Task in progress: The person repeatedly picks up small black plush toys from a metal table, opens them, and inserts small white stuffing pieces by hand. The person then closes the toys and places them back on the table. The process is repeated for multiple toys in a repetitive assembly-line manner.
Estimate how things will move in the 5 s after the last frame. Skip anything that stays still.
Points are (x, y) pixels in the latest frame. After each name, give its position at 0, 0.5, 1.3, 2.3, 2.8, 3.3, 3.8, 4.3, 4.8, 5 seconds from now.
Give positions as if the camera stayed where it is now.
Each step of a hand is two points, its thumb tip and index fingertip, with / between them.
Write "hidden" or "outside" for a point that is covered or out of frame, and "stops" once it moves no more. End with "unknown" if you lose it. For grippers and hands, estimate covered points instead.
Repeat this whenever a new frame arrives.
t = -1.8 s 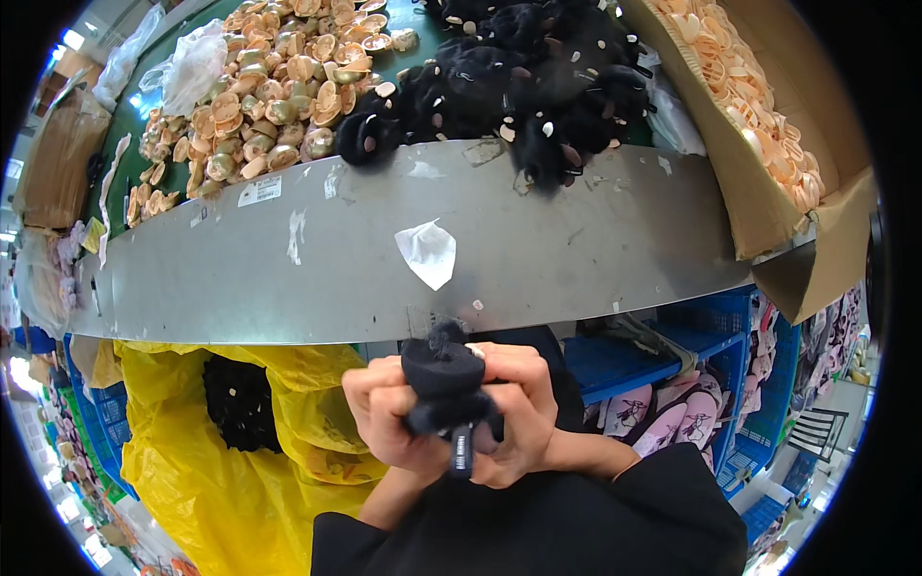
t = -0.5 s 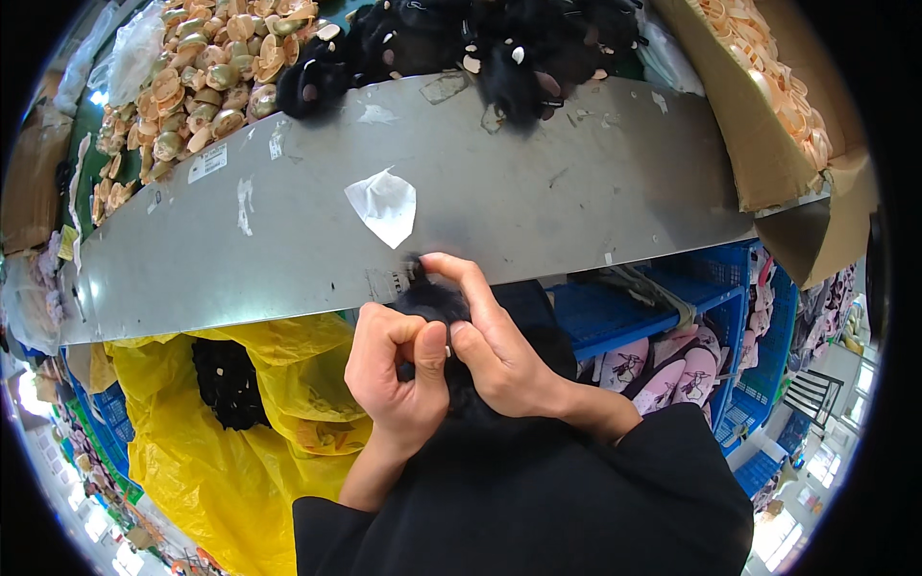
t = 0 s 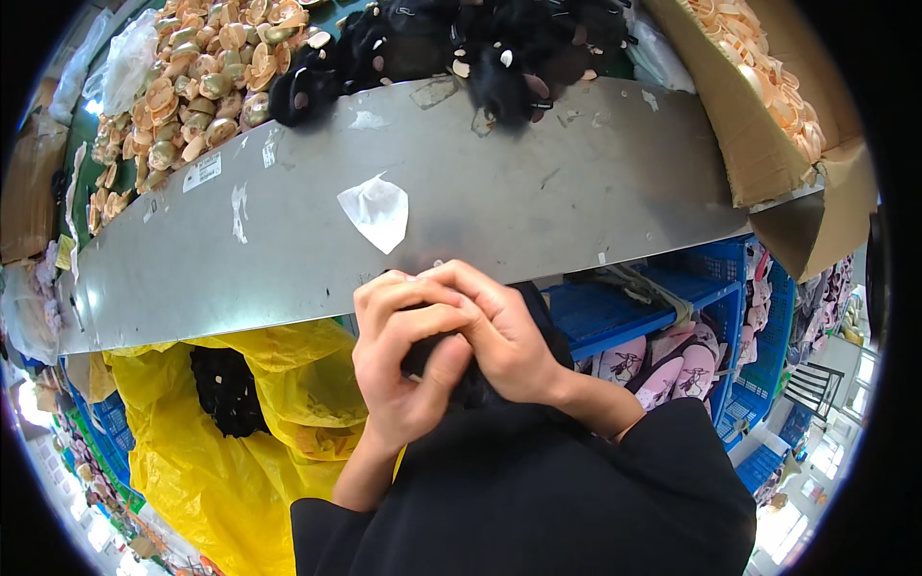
black plush toy: (432, 353) (462, 353) (438, 308) (400, 313) (394, 334) (400, 349) (392, 298) (381, 283) (406, 262) (402, 264)
peach slotted plastic disc: hidden hidden hidden (444, 288) (418, 326) (435, 354) (437, 294) (428, 282) (435, 282) hidden
left hand: (463, 341)/(455, 313) (483, 386)/(453, 303) (442, 349)/(363, 257) (428, 320)/(409, 311) (440, 326)/(415, 304) (454, 322)/(393, 310) (403, 293)/(361, 272) (370, 303)/(380, 291) (428, 284)/(416, 298) (428, 284)/(416, 294)
right hand: (446, 294)/(416, 289) (455, 293)/(425, 261) (690, 3)/outside (382, 309)/(413, 262) (413, 263)/(431, 263) (406, 283)/(434, 309) (383, 304)/(407, 251) (394, 305)/(400, 239) (436, 256)/(426, 239) (422, 235)/(407, 220)

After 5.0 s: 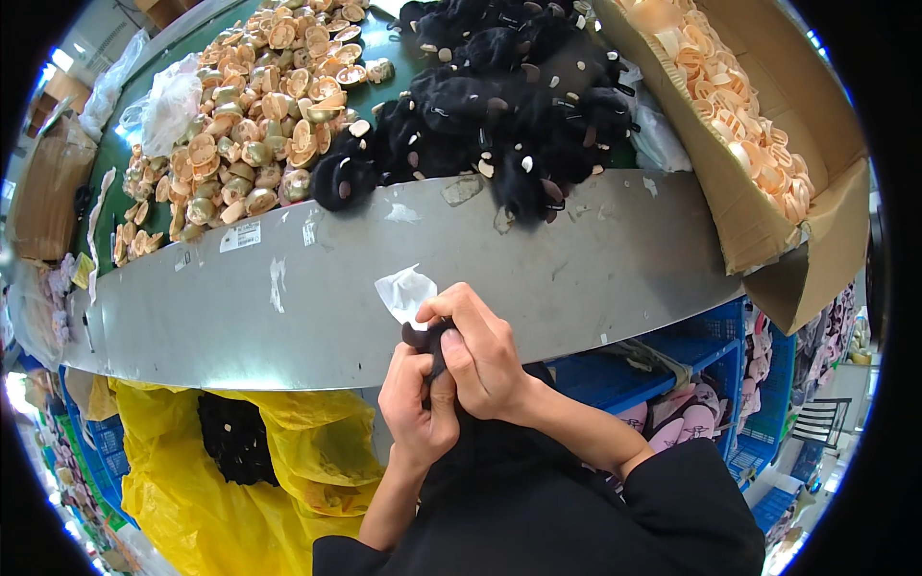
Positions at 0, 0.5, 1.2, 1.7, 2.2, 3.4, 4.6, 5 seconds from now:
black plush toy: (434, 346) (390, 390) hidden hidden hidden hidden hidden hidden
black plush toy: (344, 177) (344, 177) (344, 177) (348, 171) (381, 372) (402, 378) (412, 411) (427, 422)
gold and peach plastic shell: hidden hidden hidden hidden (465, 356) hidden (479, 383) (486, 385)
left hand: (454, 364)/(443, 371) (361, 410)/(354, 405) (303, 350)/(278, 332) (340, 196)/(326, 171) (405, 377)/(374, 352) (402, 365)/(378, 344) (400, 409)/(396, 376) (420, 436)/(418, 390)
right hand: (453, 323)/(440, 309) (406, 258)/(407, 253) (338, 117)/(349, 98) (506, 180)/(490, 182) (408, 386)/(400, 359) (420, 408)/(436, 400) (429, 396)/(442, 394) (437, 401)/(444, 394)

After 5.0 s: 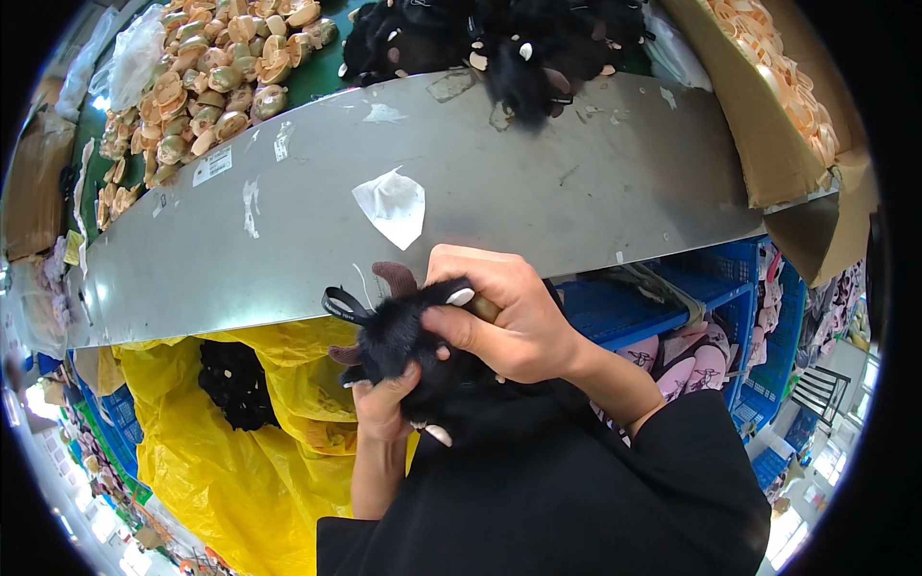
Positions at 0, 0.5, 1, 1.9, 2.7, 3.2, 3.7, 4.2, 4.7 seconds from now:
black plush toy: (415, 353) (387, 336) (379, 327) (389, 316) (435, 348) (416, 316) (439, 297) (401, 343) (382, 375)
gold and peach plastic shell: (483, 307) (518, 315) (466, 304) (430, 304) (474, 290) (474, 307) (462, 273) (434, 339) (392, 387)
left hand: (407, 370)/(406, 315) (410, 329)/(374, 268) (388, 313)/(373, 277) (400, 326)/(401, 311) (424, 374)/(433, 318) (432, 327)/(420, 293) (453, 308)/(429, 299) (397, 370)/(380, 347) (372, 396)/(352, 360)
right hand: (422, 328)/(432, 319) (481, 319)/(477, 279) (444, 326)/(442, 278) (409, 324)/(409, 270) (447, 313)/(447, 278) (462, 337)/(454, 263) (436, 283)/(446, 226) (448, 351)/(401, 306) (400, 416)/(392, 363)

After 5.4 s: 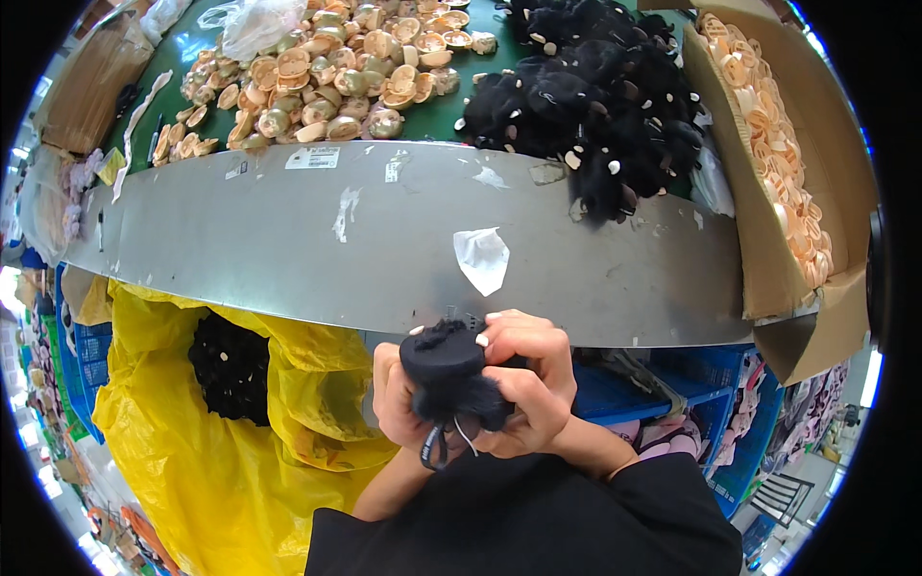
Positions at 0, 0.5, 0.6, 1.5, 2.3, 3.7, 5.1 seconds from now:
black plush toy: (451, 377) (496, 330) (490, 319) (491, 314) (482, 335) (484, 354) (502, 309)
peach slotted plastic disc: hidden hidden hidden hidden hidden (524, 355) (529, 323)
left hand: (495, 397)/(433, 353) (494, 352)/(470, 310) (488, 340)/(458, 291) (484, 328)/(466, 304) (471, 339)/(464, 314) (490, 362)/(492, 341) (495, 320)/(493, 322)
right hand: (458, 416)/(481, 378) (522, 357)/(523, 335) (594, 307)/(607, 269) (749, 100)/(759, 113) (767, 97)/(750, 94) (499, 284)/(512, 302) (505, 315)/(544, 312)

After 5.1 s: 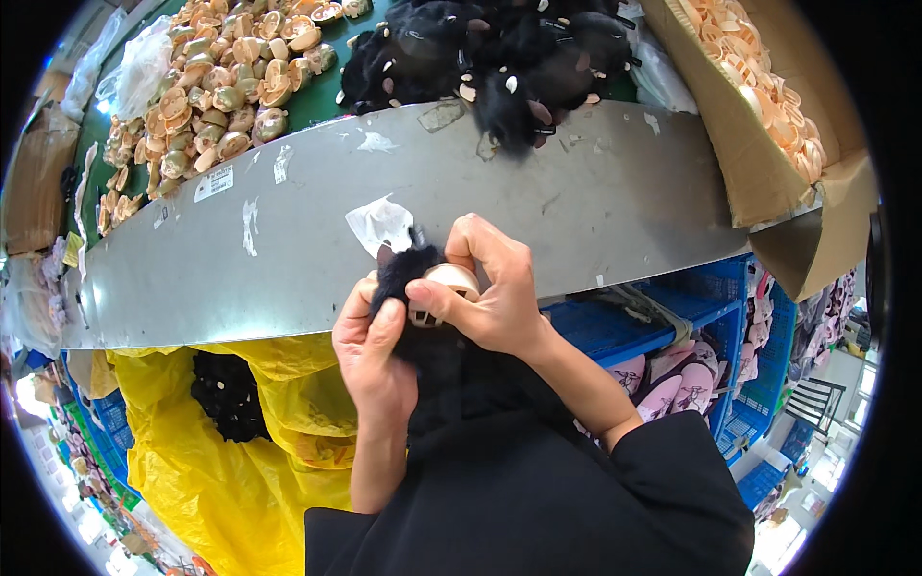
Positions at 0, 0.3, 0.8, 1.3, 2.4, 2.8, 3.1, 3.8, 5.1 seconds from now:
black plush toy: (408, 288) (414, 277) (359, 291) hidden hidden hidden hidden hidden hidden
peach slotted plastic disc: (444, 295) (431, 280) hidden hidden hidden hidden hidden hidden hidden
gold and peach plastic shell: hidden hidden hidden hidden (337, 139) (528, 203) hidden hidden (496, 330)
black plush toy: hidden hidden hidden hidden hidden hidden hidden (317, 79) (424, 351)
left hand: (399, 303)/(402, 303) (425, 298)/(410, 313) (359, 331)/(352, 337) (212, 426)/(203, 422) (201, 179)/(170, 157) (279, 128)/(248, 89) (293, 110)/(275, 72) (286, 66)/(278, 37) (417, 344)/(396, 288)
right hand: (410, 295)/(462, 278) (419, 266)/(446, 261) (371, 222)/(375, 214) (282, 78)/(304, 57) (313, 136)/(320, 133) (527, 176)/(515, 182) (616, 131)/(616, 117) (457, 35)/(455, 19) (451, 320)/(456, 332)

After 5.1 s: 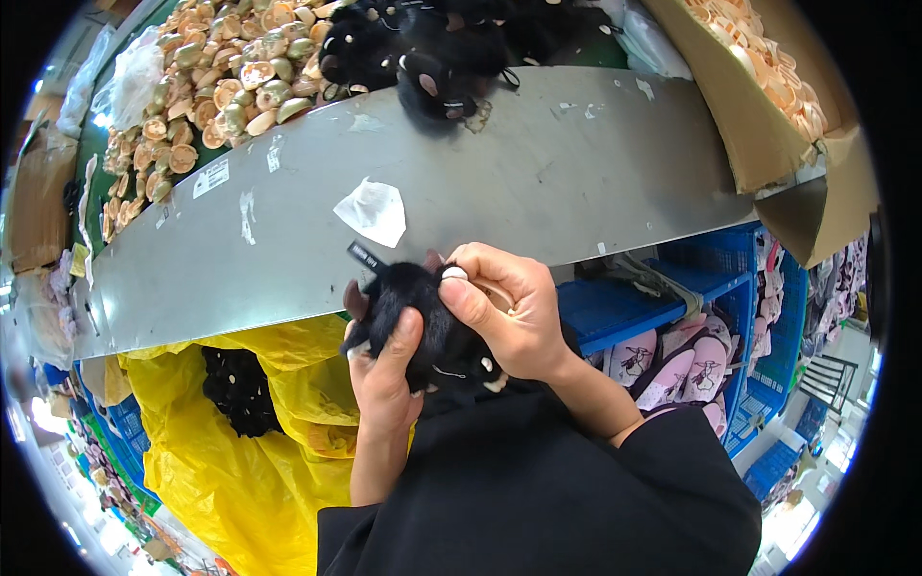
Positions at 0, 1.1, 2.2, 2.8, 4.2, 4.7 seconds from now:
gold and peach plastic shell: (493, 298) (485, 266) (516, 301) (488, 306) (498, 286) (473, 266)
black plush toy: (421, 324) (408, 328) (397, 317) (397, 317) (443, 326) (454, 323)
left hand: (412, 317)/(392, 264) (437, 336)/(390, 269) (401, 311)/(384, 281) (406, 308)/(389, 276) (431, 325)/(438, 282) (473, 361)/(470, 311)
right hand: (445, 289)/(452, 303) (466, 272)/(467, 234) (497, 307)/(503, 219) (461, 318)/(465, 247) (453, 318)/(462, 272) (466, 269)/(449, 264)

